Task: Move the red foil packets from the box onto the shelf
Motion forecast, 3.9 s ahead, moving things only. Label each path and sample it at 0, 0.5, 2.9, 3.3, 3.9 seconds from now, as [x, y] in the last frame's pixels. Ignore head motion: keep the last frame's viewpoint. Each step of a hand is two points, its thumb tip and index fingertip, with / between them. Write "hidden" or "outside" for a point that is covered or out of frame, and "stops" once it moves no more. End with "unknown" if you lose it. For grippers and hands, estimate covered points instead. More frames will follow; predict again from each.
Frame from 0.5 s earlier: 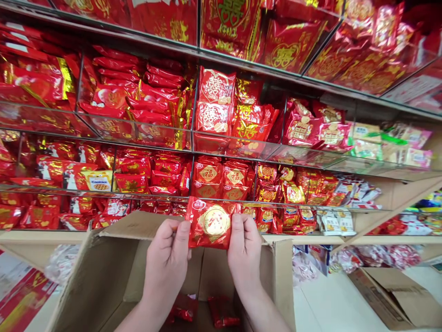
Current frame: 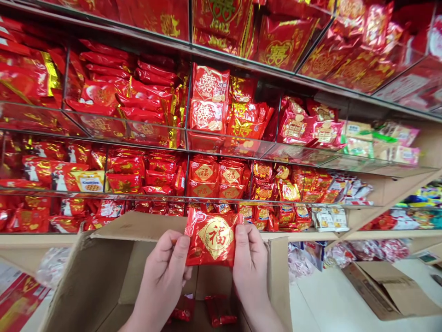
red foil packet with gold emblem: [213, 237] [202, 255] [202, 188] stops
red foil packet with gold emblem: [183, 309] [183, 309] hidden [199, 314] [239, 268]
left hand: [186, 235]/[184, 252] [197, 257]/[188, 243] unknown
right hand: [241, 230]/[234, 244] [224, 248]/[221, 248] unknown

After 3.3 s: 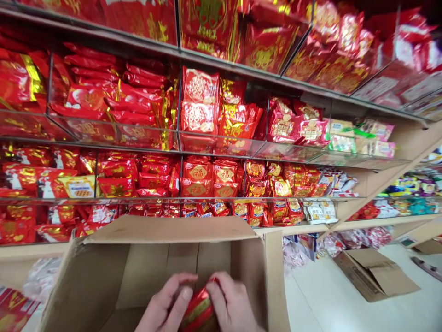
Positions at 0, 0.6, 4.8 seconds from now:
red foil packet with gold emblem: [198, 312] [233, 261] [225, 190]
red foil packet with gold emblem: [220, 310] [220, 310] [220, 300]
left hand: [186, 283]/[193, 275] [171, 273]/[175, 252] [218, 292]/[221, 298]
right hand: [209, 286]/[205, 290] [247, 270]/[239, 260] [236, 188]/[233, 181]

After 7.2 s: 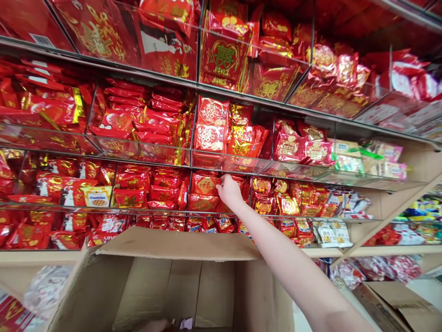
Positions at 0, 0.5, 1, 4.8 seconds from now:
red foil packet with gold emblem: hidden [182, 320] [207, 318] [207, 184]
right hand: [218, 186]/[219, 180] [218, 178]/[216, 184] [220, 175]/[217, 183] [263, 312]/[287, 285]

